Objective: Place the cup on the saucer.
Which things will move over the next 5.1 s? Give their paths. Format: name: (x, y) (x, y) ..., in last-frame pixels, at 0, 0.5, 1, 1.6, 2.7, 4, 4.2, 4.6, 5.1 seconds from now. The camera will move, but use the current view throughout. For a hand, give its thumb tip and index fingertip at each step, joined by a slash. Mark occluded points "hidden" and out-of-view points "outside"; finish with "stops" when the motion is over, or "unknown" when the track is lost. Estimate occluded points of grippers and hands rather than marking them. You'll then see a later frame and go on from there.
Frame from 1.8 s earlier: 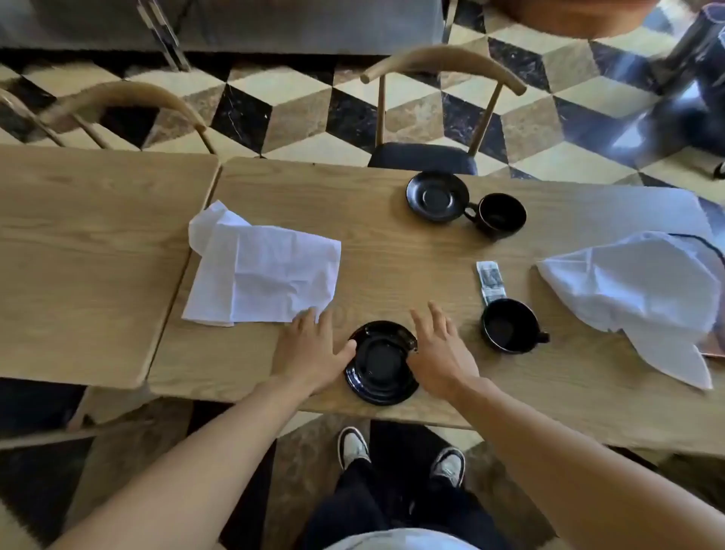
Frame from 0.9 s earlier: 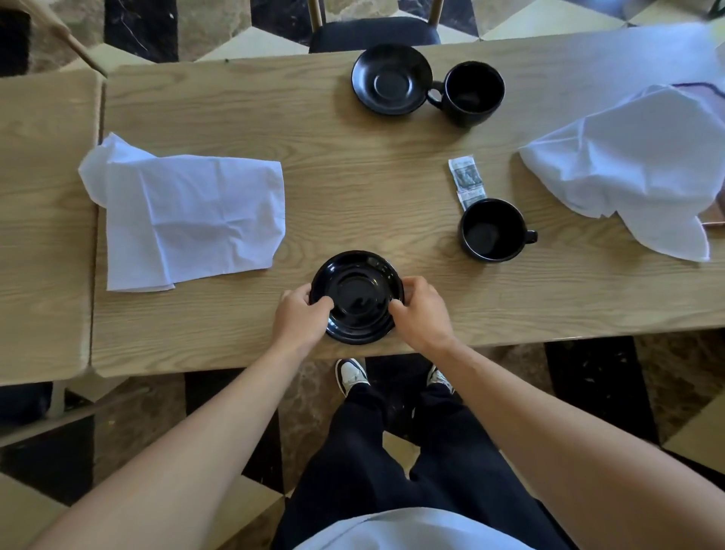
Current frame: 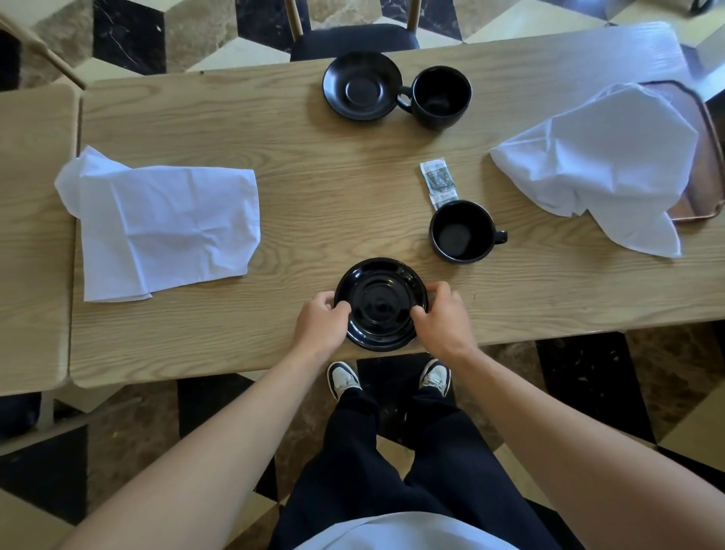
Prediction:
black cup with handle: (439, 96) (439, 96) (439, 96) (439, 96) (441, 98) (361, 69) stops
left hand: (346, 304)/(347, 297) (337, 263)/(321, 252) (318, 142)/(318, 144) (333, 113)/(333, 114) (400, 98)/(409, 86) (329, 81)/(331, 66) (329, 83)/(329, 68) (328, 83)/(328, 68) (337, 94)/(320, 63)
right hand: (418, 307)/(426, 292) (400, 247)/(404, 223) (385, 142)/(379, 145) (382, 123)/(374, 127) (440, 137)/(457, 77) (371, 107)/(374, 53) (373, 110)/(376, 58) (371, 108)/(375, 55) (399, 115)/(424, 70)

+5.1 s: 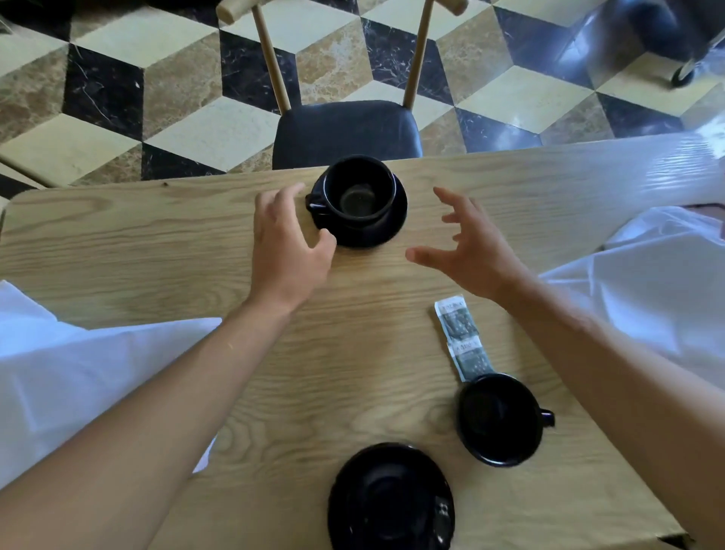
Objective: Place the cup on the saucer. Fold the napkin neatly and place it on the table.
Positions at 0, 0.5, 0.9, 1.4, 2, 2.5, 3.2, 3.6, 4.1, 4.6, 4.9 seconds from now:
black cup with handle: (500, 418) (500, 418) (500, 417) (431, 468) (397, 539) stops
left hand: (330, 235)/(308, 195) (504, 485)/(473, 371) (492, 465)/(486, 370) (418, 527)/(406, 415) outside/(371, 479) outside/(376, 484) (356, 511)/(348, 490) (363, 510)/(351, 498) (353, 470)/(339, 451) (263, 483)/(252, 461) (146, 514)/(139, 488)
right hand: (410, 258)/(438, 198) (562, 388)/(533, 385) (548, 405)/(553, 433) (478, 448)/(487, 473) (444, 504)/(451, 538) (446, 504)/(438, 502) (446, 502)/(435, 484) (449, 494)/(442, 482) (479, 465)/(474, 447) (391, 426)/(390, 396) (273, 451)/(275, 416)

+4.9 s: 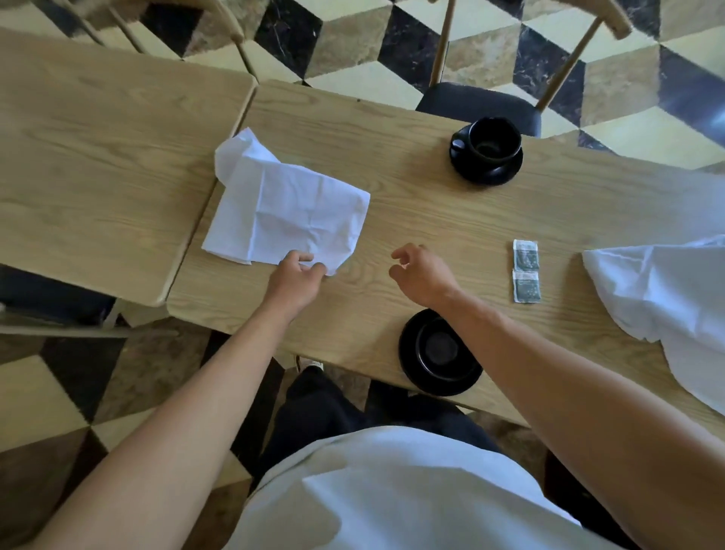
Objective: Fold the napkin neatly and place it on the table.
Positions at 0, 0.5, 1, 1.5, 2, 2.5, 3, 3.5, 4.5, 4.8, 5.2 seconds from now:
white cloth napkin: (287, 209) (288, 212) (287, 211) (271, 172) (280, 53) outside (279, 187) (281, 221) (311, 193) stops
left hand: (322, 263)/(313, 256) (225, 261)/(224, 246) (215, 248)/(219, 209) (179, 176)/(189, 180) outside outside (151, 216)/(156, 225) (160, 254)/(171, 252) (232, 129)/(233, 125) (234, 128)/(235, 126) (234, 132)/(237, 131)
right hand: (393, 267)/(395, 255) (321, 268)/(343, 246) (322, 248)/(332, 247) (358, 176)/(355, 179) outside outside (377, 265)/(380, 270) (381, 319)/(370, 297) (408, 176)/(406, 173) (412, 168)/(411, 172) (415, 165)/(415, 169)

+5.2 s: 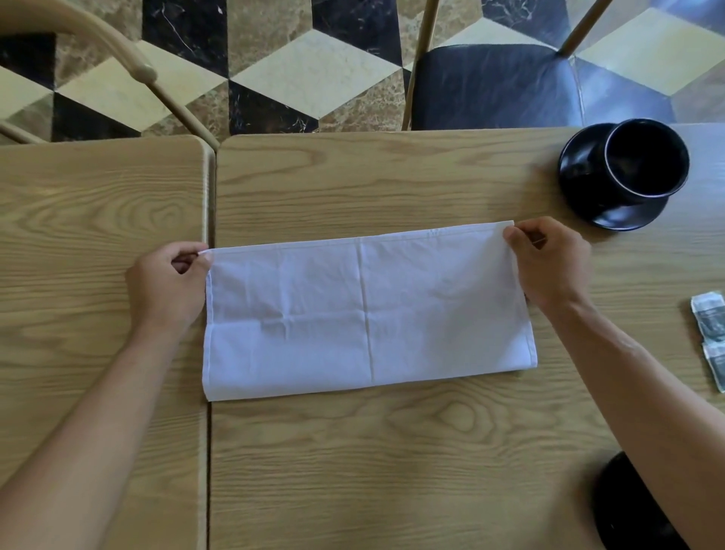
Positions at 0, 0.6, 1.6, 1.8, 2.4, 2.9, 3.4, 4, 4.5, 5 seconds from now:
left hand: (205, 254)/(207, 248) (206, 255)/(208, 251) (317, 339)/(290, 293) (337, 340)/(320, 297) (308, 355)/(253, 311) (327, 331)/(281, 285) (290, 293)/(267, 248) (360, 315)/(344, 267) (288, 335)/(257, 291) (257, 397)/(247, 381)
right hand: (513, 227)/(512, 232) (511, 222)/(510, 228) (486, 242)/(496, 228) (347, 335)/(342, 298) (446, 334)/(471, 281) (403, 320)/(425, 267) (442, 277)/(460, 226) (374, 311)/(389, 262) (466, 317)/(492, 268) (516, 333)/(544, 310)

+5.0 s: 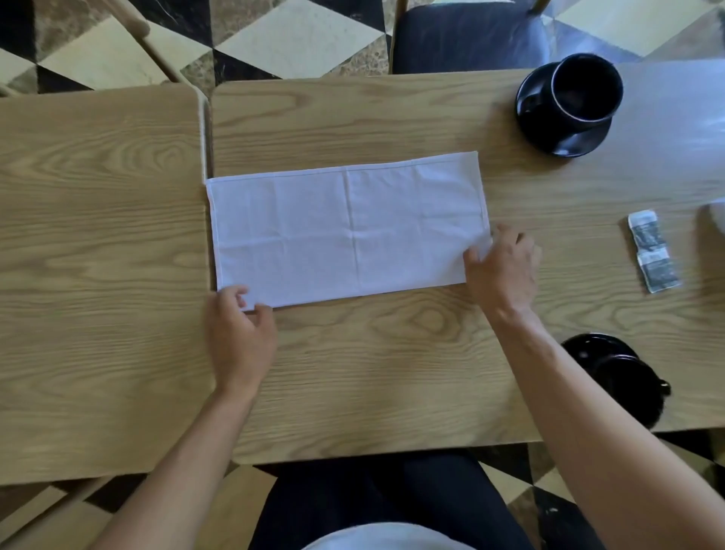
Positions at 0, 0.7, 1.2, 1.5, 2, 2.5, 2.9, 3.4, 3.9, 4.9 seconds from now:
white cloth napkin: (351, 230) (348, 248) (345, 293) (343, 290) (331, 235) outside outside (369, 322) (363, 274) (363, 241)
left hand: (258, 308)/(249, 295) (462, 314)/(468, 324) (402, 407)/(385, 388) (373, 418)/(360, 377) (240, 211)/(245, 271) unknown
right hand: (479, 248)/(503, 229) (446, 322)/(449, 318) (471, 325)/(488, 296) (484, 346)/(465, 314) (482, 122)/(502, 127) unknown

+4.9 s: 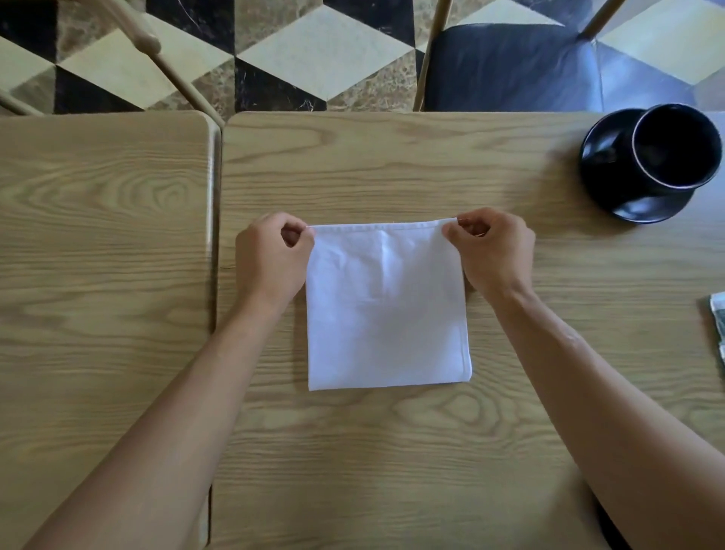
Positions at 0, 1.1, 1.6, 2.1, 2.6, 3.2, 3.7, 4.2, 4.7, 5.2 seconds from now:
white cloth napkin: (387, 305) (385, 302) (386, 306) (386, 306) (386, 306) (387, 311) (388, 298) (386, 280) stops
left hand: (306, 229)/(306, 234) (366, 366)/(325, 305) (318, 386)/(319, 376) (310, 387)/(311, 382) (309, 392)/(310, 387) (311, 386)/(308, 389) (297, 329)/(304, 332) (296, 263)/(295, 263) (290, 256)/(290, 257) (302, 245)/(292, 244)
right hand: (452, 220)/(456, 220) (427, 360)/(450, 303) (472, 382)/(460, 371) (471, 375)/(464, 371) (473, 379)/(467, 377) (468, 382)/(464, 374) (487, 320)/(479, 324) (475, 244)/(471, 257) (451, 260)/(454, 231) (456, 265)/(456, 258)

